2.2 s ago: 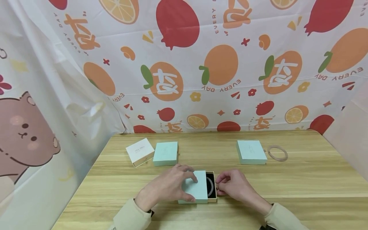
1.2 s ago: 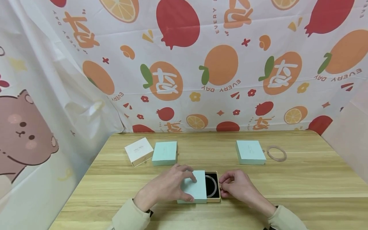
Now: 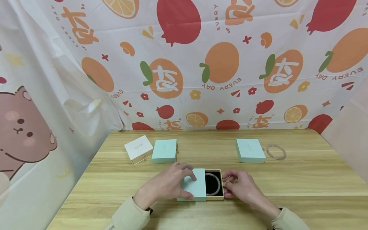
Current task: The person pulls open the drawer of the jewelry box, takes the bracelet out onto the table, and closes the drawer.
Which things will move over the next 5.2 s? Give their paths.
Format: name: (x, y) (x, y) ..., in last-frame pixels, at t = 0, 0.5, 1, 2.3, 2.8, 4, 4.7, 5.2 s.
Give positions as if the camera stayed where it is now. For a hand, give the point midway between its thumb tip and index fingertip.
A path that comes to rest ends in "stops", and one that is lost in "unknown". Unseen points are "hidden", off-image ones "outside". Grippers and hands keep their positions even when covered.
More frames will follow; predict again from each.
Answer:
translucent gray bangle bracelet: (211, 185) (211, 185) (211, 185) (211, 185) (211, 185) (218, 183) (221, 182) (221, 176)
right hand: (215, 184) (217, 184) (219, 184) (221, 185) (221, 178) (215, 176) (216, 176) (218, 170)

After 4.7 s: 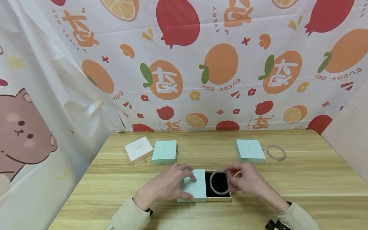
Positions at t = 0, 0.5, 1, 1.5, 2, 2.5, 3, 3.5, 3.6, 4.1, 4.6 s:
translucent gray bangle bracelet: (220, 182) (221, 176) (223, 164) (224, 160) (225, 159) (222, 160) (220, 156) stops
right hand: (216, 176) (218, 171) (221, 161) (221, 158) (219, 157) (219, 162) (216, 164) (217, 163) (217, 164) (216, 165) (219, 176)

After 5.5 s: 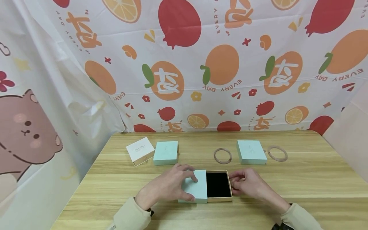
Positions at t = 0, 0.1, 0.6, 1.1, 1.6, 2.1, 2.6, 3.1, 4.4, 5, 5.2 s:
mint green jewelry box: (201, 187) (201, 187) (201, 186) (200, 186) (199, 186) (197, 186) (197, 186) (196, 186) (194, 186) (197, 165) (198, 160)
left hand: (185, 193) (185, 193) (185, 192) (185, 192) (185, 192) (185, 193) (185, 192) (185, 193) (186, 194) (188, 172) (190, 166)
right hand: (221, 183) (220, 183) (218, 182) (214, 182) (210, 183) (205, 182) (204, 182) (201, 182) (196, 183) (208, 179) (211, 179)

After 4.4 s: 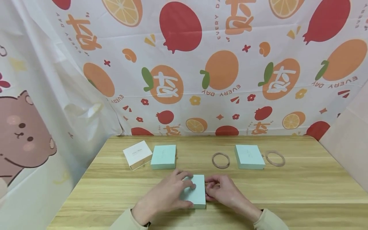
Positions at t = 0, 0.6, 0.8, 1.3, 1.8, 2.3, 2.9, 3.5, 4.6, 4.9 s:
mint green jewelry box: (193, 191) (195, 170) (196, 165) (197, 159) stops
mint green jewelry box: (164, 157) (164, 157) (164, 157) (164, 157) (164, 157) (165, 159) (170, 188) (171, 191) (190, 198) (190, 198)
left hand: (185, 199) (186, 176) (189, 171) (190, 165) (182, 156) (162, 169) (162, 197) (164, 196) (183, 205) (182, 204)
right hand: (195, 187) (207, 183) (210, 184) (212, 184) (213, 184) (214, 184) (214, 184) (207, 188) (193, 199) (193, 199)

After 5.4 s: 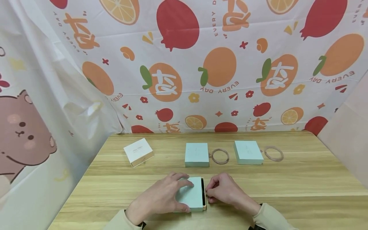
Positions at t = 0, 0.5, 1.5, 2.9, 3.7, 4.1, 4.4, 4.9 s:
right hand: (198, 195) (200, 195) (205, 195) (211, 194) (211, 194) (213, 194) (214, 194) (216, 194)

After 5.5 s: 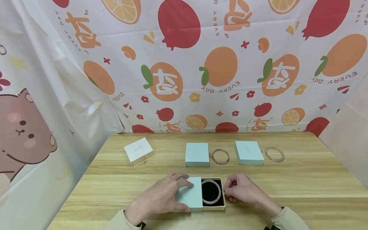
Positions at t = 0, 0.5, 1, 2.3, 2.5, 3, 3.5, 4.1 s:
mint green jewelry box: (197, 194) (197, 194) (197, 194) (197, 194) (197, 194) (192, 195) (188, 193) (188, 192)
translucent gray bangle bracelet: (210, 192) (210, 192) (210, 192) (213, 192) (213, 192) (208, 194) (207, 185) (206, 178)
left hand: (182, 200) (182, 200) (182, 201) (181, 199) (181, 200) (175, 201) (172, 198) (172, 198)
right hand: (217, 194) (218, 194) (220, 194) (210, 188) (210, 187) (207, 189) (205, 181) (205, 174)

